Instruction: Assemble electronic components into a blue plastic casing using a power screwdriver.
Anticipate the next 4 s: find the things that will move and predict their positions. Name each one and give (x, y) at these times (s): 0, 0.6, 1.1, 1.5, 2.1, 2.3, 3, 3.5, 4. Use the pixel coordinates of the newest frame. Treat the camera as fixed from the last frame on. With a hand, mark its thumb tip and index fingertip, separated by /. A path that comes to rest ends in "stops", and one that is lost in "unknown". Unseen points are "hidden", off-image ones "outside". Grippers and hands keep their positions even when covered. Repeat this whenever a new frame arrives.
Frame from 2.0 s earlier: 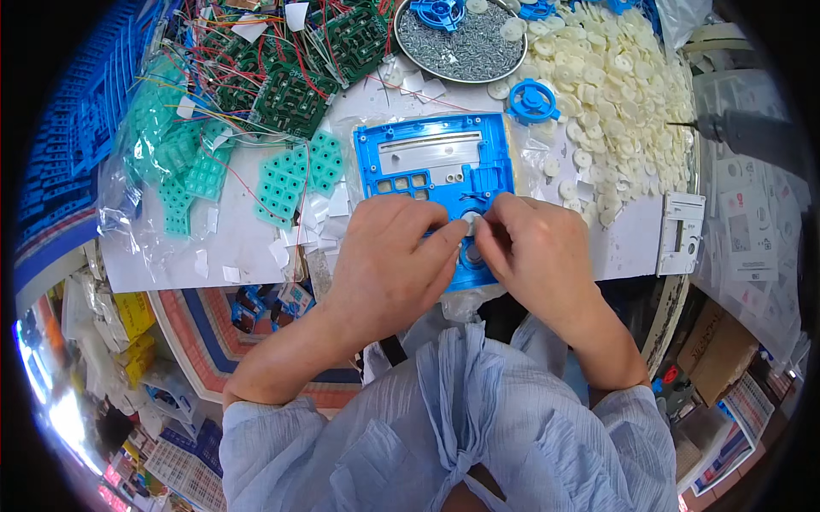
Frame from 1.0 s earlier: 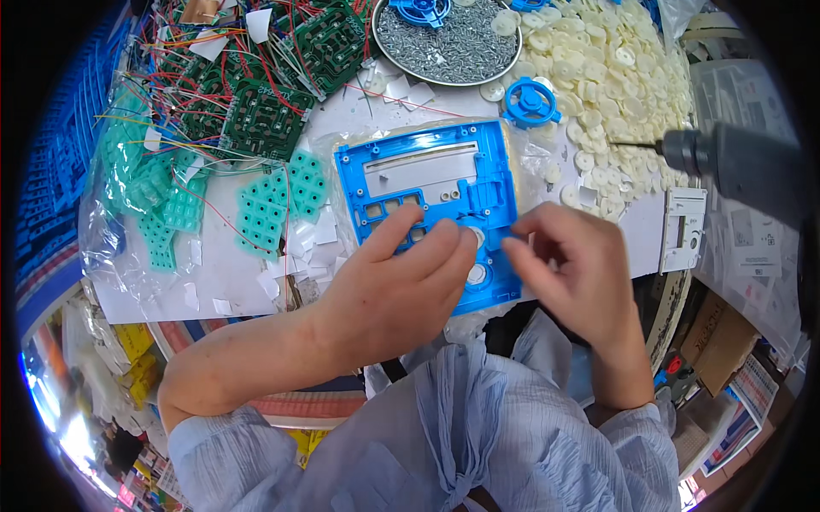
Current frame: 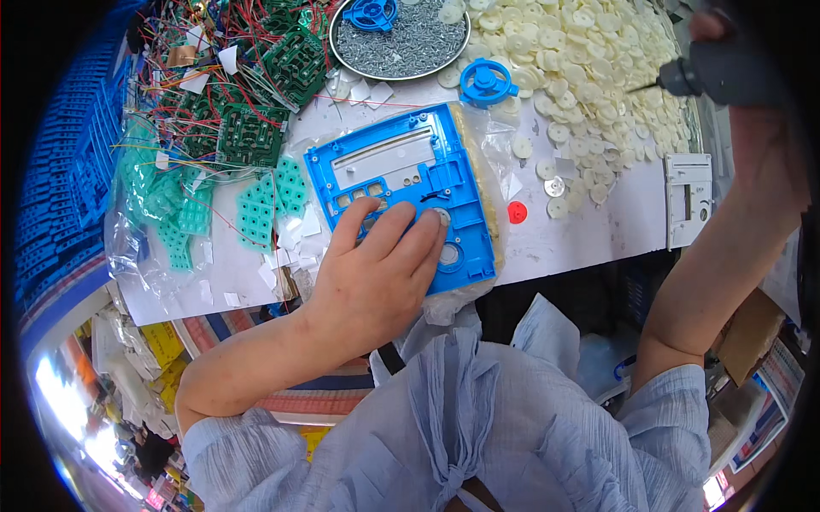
grey power screwdriver: (730, 73) (723, 103) (703, 82) (678, 335) (626, 370) (638, 326) (567, 279) (555, 342) (695, 52)
left hand: (413, 268)/(439, 230) (430, 32)/(408, 34) (422, 1)/(406, 12) (457, 261)/(457, 255) (458, 276)/(448, 244) (448, 315)/(436, 255) (435, 295)/(430, 241) (443, 292)/(439, 247) (272, 230)/(242, 215)

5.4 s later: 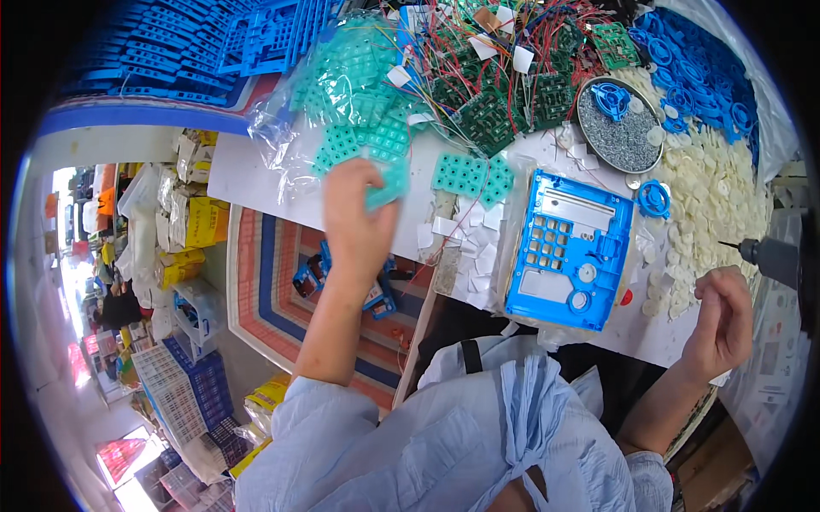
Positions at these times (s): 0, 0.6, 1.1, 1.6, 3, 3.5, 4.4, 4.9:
green rubber keypad: (387, 183) (531, 304) (581, 254) (546, 249) (544, 232) (549, 243) stops
brown-backed circuit board with wires: (486, 123) (486, 123) (486, 123) (486, 123) (486, 123) (489, 119) (512, 153) (608, 162)
left hand: (391, 192)/(377, 185) (508, 290)/(519, 277) (506, 271)/(514, 235) (507, 270)/(519, 257) (499, 240)/(509, 225) (490, 153)/(476, 95) (492, 170)/(493, 112) (541, 132)/(547, 84)
right hand: (708, 288)/(712, 273) (535, 326)/(552, 288) (576, 270)/(583, 248) (549, 253)/(558, 232) (526, 323)/(542, 241) (566, 300)/(574, 259) (625, 148)/(546, 125) (650, 143)/(651, 161)

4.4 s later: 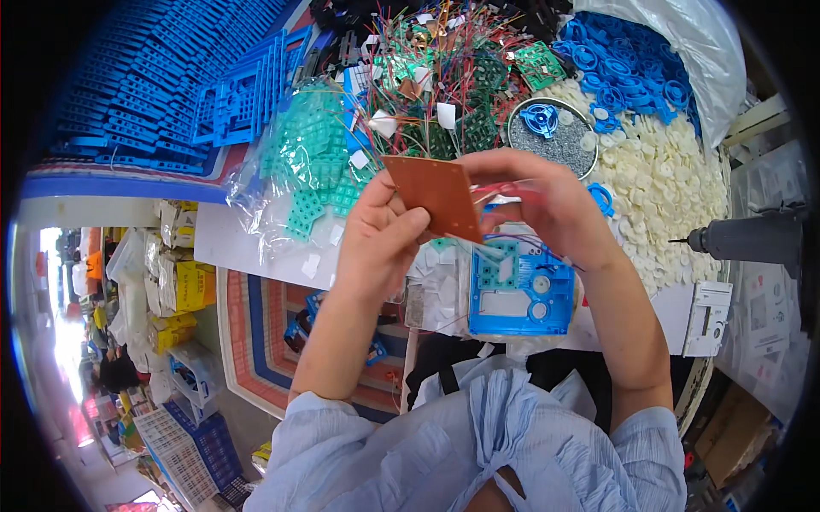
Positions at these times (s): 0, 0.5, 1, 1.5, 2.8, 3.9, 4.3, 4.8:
brown-backed circuit board with wires: (433, 197) (519, 183) (516, 132) (445, 162) (425, 172) (521, 358) (519, 269) (514, 268)
left hand: (422, 214)/(419, 163) (445, 176)/(446, 133) (415, 98)/(404, 61) (423, 166)/(449, 156) (416, 188)/(430, 160) (500, 364)/(523, 342) (483, 363)/(490, 309) (467, 389)/(477, 323)
right hand: (521, 168)/(457, 166) (554, 154)/(561, 169) (551, 109)/(550, 119) (580, 191)/(585, 164) (489, 234)/(463, 199) (554, 385)/(545, 323) (517, 256)/(516, 259) (499, 255)/(510, 244)

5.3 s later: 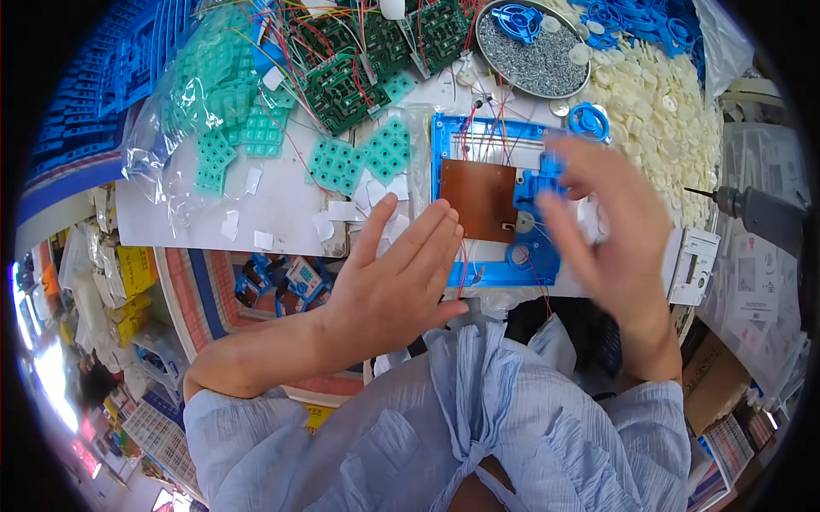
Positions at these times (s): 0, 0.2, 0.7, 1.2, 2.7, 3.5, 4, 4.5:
grey power screwdriver: (766, 216) (766, 216) (766, 216) (766, 216) (766, 216) (738, 309) (728, 313) (668, 275)
left hand: (457, 304)/(449, 236) (462, 308)/(453, 237) (446, 300)/(450, 225) (444, 309)/(445, 232) (537, 37)/(530, 41) (503, 234)/(506, 222) (499, 239)/(493, 231) (442, 218)/(431, 221)
right hand: (526, 208)/(546, 132) (482, 275)/(484, 206) (478, 266)/(472, 194) (488, 237)/(460, 170) unknown

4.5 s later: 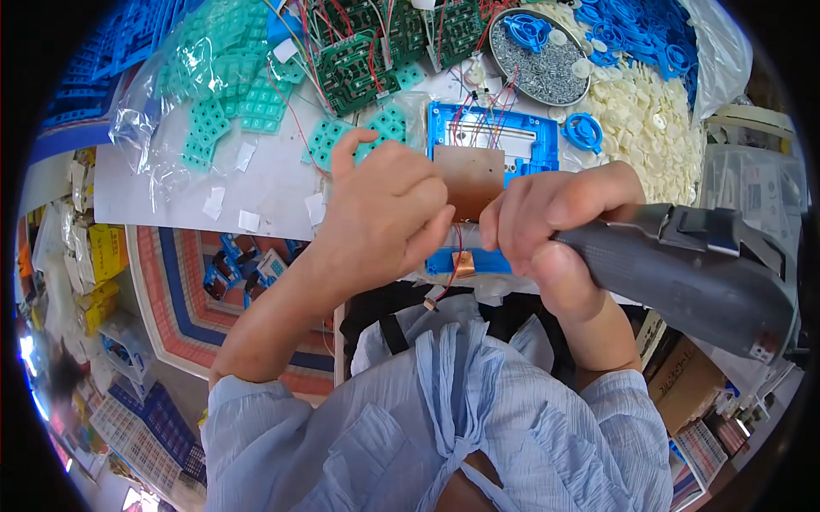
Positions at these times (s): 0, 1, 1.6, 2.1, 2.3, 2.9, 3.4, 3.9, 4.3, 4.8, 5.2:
grey power screwdriver: (660, 266) (692, 228) (669, 195) (691, 224) (677, 213) (630, 180) (726, 150) (775, 232) stops
left hand: (440, 209)/(430, 211) (494, 179)/(501, 168) (538, 57)/(529, 59) (448, 195)/(453, 187) (443, 200)/(444, 189) (441, 230)/(441, 212) (436, 292)/(428, 291) (363, 233)/(361, 243) (463, 252)/(475, 283) (468, 255)/(469, 276) (455, 249)/(466, 273)
right hand: (529, 275)/(567, 205) (605, 220)/(623, 155) (553, 176)/(569, 131) (637, 247)/(630, 135) (598, 237)/(591, 131) (427, 166)/(472, 141) (692, 155)/(736, 93) (470, 277)/(472, 267) (496, 267)/(499, 261) (484, 271)/(487, 260) (483, 269)/(485, 255)

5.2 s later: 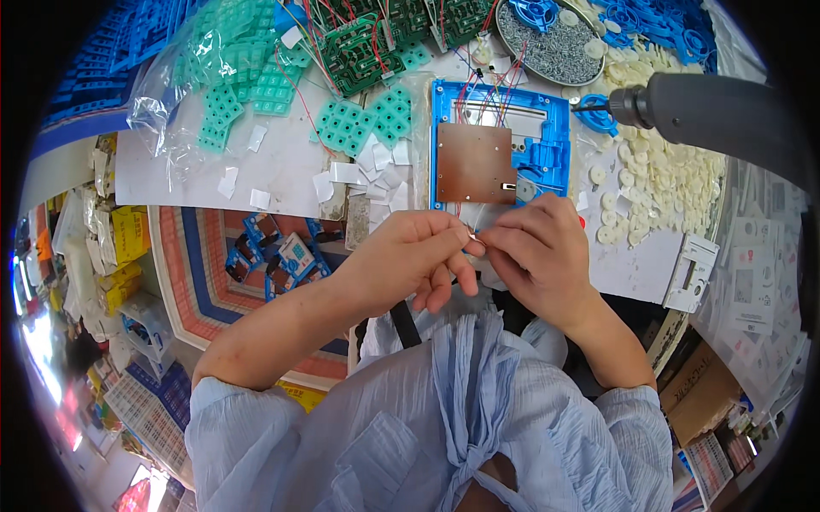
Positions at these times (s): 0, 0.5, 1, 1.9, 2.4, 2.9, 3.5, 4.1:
copper foil tab with white backing: (473, 236) (474, 239) (471, 241) (475, 234) (470, 228) (472, 232) (470, 232) (497, 225)
left hand: (461, 229)/(473, 255) (464, 232)/(470, 250) (460, 238)/(466, 259) (468, 225)/(472, 260) (461, 233)/(450, 248) (461, 235)/(467, 247) (455, 235)/(454, 238) (484, 236)/(482, 224)
right hand: (491, 251)/(491, 236) (489, 258)/(492, 244) (486, 261)/(488, 248) (488, 263)/(483, 247) (481, 233)/(484, 221) (490, 229)/(488, 218) (486, 229)/(487, 219) (501, 234)/(507, 222)

